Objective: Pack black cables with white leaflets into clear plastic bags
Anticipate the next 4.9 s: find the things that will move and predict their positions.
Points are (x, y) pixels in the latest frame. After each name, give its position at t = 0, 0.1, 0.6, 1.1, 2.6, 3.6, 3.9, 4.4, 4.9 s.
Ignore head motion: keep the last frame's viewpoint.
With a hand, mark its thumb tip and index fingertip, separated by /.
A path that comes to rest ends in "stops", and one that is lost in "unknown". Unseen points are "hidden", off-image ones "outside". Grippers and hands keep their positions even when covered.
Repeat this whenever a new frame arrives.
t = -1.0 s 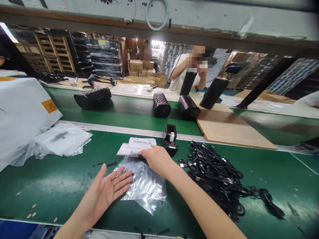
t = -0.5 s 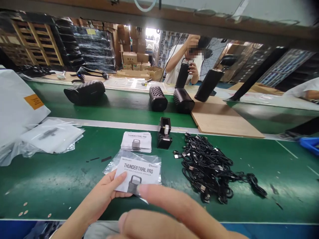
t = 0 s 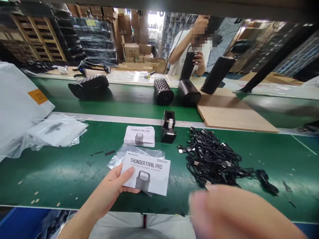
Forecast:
white printed leaflet: (146, 174) (152, 174) (181, 171) (187, 177) hidden (135, 165) (133, 166) (127, 166) (133, 165)
clear plastic bag: (134, 166) (134, 166) (138, 164) (141, 167) (137, 176) (141, 166) (140, 166) (133, 170) (108, 173)
coiled black cable: hidden hidden hidden hidden hidden (167, 166) (162, 176) (144, 169) (136, 175)
left hand: (137, 168)/(142, 164) (143, 167)/(148, 163) (154, 173)/(150, 176) (155, 170)/(154, 179) (153, 181)/(155, 186) (153, 165)/(150, 172) (149, 164)/(148, 170) (142, 160)/(142, 164) (127, 159)/(132, 133)
right hand: (195, 192)/(201, 224) (176, 188)/(169, 173) (190, 170)/(186, 163) (197, 177)/(192, 172) unknown

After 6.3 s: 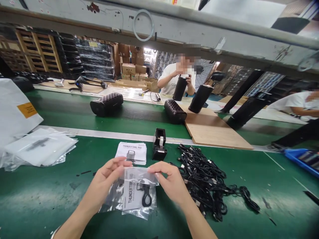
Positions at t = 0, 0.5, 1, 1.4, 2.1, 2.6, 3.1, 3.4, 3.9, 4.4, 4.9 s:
white printed leaflet: (139, 195) (137, 187) (136, 186) (135, 194) hidden hidden hidden hidden hidden hidden hidden
coiled black cable: (146, 195) (144, 186) (143, 184) (139, 188) hidden hidden hidden hidden hidden hidden hidden
white printed leaflet: (132, 152) (132, 152) (132, 152) (132, 152) (130, 154) (128, 189) (175, 191) (172, 193) (169, 205) (166, 216) (160, 217)
left hand: (124, 164)/(128, 161) (133, 171)/(132, 175) (130, 169)/(130, 173) (129, 180)/(129, 183) unknown
right hand: (156, 173)/(146, 173) (162, 145)/(163, 152) (160, 161)/(161, 168) (133, 178)/(137, 194) (139, 160)/(136, 153) (144, 189)/(143, 174) (190, 194)/(191, 200) (186, 199)/(186, 205) (184, 212)/(186, 222) (178, 216)/(186, 231) (175, 213)/(181, 226)

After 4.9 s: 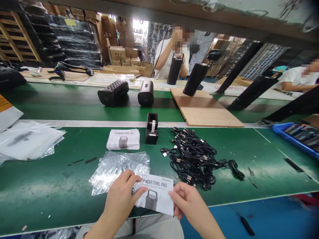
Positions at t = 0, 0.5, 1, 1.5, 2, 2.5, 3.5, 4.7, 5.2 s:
white printed leaflet: (152, 193) (126, 177) (121, 175) (116, 168) (92, 164) (108, 179) (124, 169) (125, 173) hidden
clear plastic bag: (121, 175) (120, 173) (118, 173) (116, 168) (97, 159) (115, 174) (127, 169) (128, 173) hidden
coiled black cable: hidden hidden (163, 152) (130, 162) (102, 170) (112, 186) (126, 176) (131, 177) hidden
left hand: (143, 184)/(139, 183) (139, 175)/(139, 179) (135, 172)/(133, 177) (124, 160)/(124, 165) (72, 147)/(80, 146) (111, 159)/(121, 159) (119, 156)/(119, 160) (119, 161)/(122, 161) unknown
right hand: (166, 189)/(172, 198) (140, 179)/(142, 183) (162, 155)/(157, 146) (134, 159)/(131, 158) (98, 157)/(99, 157) (125, 167)/(119, 137) (151, 143)/(145, 137) (134, 160)/(141, 152) (126, 156)/(122, 142)

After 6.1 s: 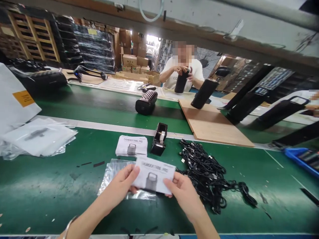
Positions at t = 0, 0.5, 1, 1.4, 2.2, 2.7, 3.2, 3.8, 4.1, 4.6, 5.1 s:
white printed leaflet: (154, 176) (179, 181) (173, 196) (169, 197) (119, 190) (127, 181) (124, 183) (120, 176) outside (136, 182) (137, 182)
clear plastic bag: (127, 181) (128, 181) (129, 182) (129, 182) (121, 193) (127, 185) (126, 184) (120, 175) (138, 229) (138, 179) (138, 181)
coiled black cable: hidden hidden hidden hidden hidden (214, 169) (151, 181) (117, 191) outside (133, 188) (135, 189)
left hand: (140, 170)/(141, 178) (151, 181)/(151, 190) (153, 186)/(152, 192) (152, 193)/(153, 197) (146, 190)/(144, 193) (149, 185)/(147, 188) (146, 185)/(145, 188) (108, 173)/(114, 143) (127, 200)/(142, 163) (134, 163)/(139, 165) (116, 152)/(127, 149)
right hand: (164, 179)/(160, 172) (187, 186)/(184, 180) (179, 200)/(174, 196) (177, 203)/(173, 209) (143, 184)/(140, 186) (205, 168)/(202, 165) (153, 185)/(149, 178) (119, 182)/(121, 184) (149, 205)/(143, 219) (155, 178)/(154, 153) (158, 168)/(146, 168)

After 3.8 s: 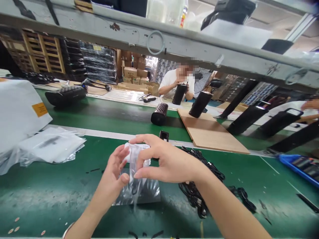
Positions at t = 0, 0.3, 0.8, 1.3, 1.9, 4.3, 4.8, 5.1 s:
white printed leaflet: (137, 174) (159, 216) (144, 184) (146, 184) (144, 185) hidden hidden hidden
clear plastic bag: (137, 173) (158, 205) (147, 180) (146, 183) (144, 184) hidden hidden hidden
coiled black cable: (135, 186) (158, 226) (142, 189) (144, 190) (144, 190) hidden hidden hidden
white printed leaflet: (135, 152) (135, 152) (135, 152) (135, 152) (135, 152) (137, 154) (124, 178) (143, 192)
left hand: (127, 171)/(126, 148) (142, 194)/(150, 166) (142, 167)/(146, 169) (127, 157)/(135, 155) (140, 172)/(138, 170) unknown
right hand: (138, 177)/(139, 179) (162, 193)/(159, 202) (161, 180)/(159, 157) (163, 171)/(153, 172) (157, 167)/(157, 169) (143, 166)/(137, 151) (142, 173)/(131, 167) (162, 182)/(159, 179)

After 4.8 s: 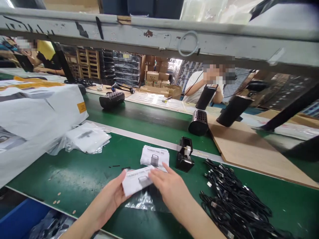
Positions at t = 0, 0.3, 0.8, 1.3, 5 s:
white printed leaflet: (141, 179) (165, 199) (199, 201) (193, 206) (136, 187)
clear plastic bag: (142, 196) (142, 196) (149, 185) (148, 187) (133, 189)
left hand: (128, 175)/(137, 171) (152, 178)/(154, 174) (166, 202)/(161, 201) (162, 194)/(160, 201) (157, 199)/(159, 200)
right hand: (160, 179)/(149, 170) (183, 195)/(179, 191) (213, 211)/(208, 212) (203, 217)/(203, 230) (161, 192)/(161, 195)

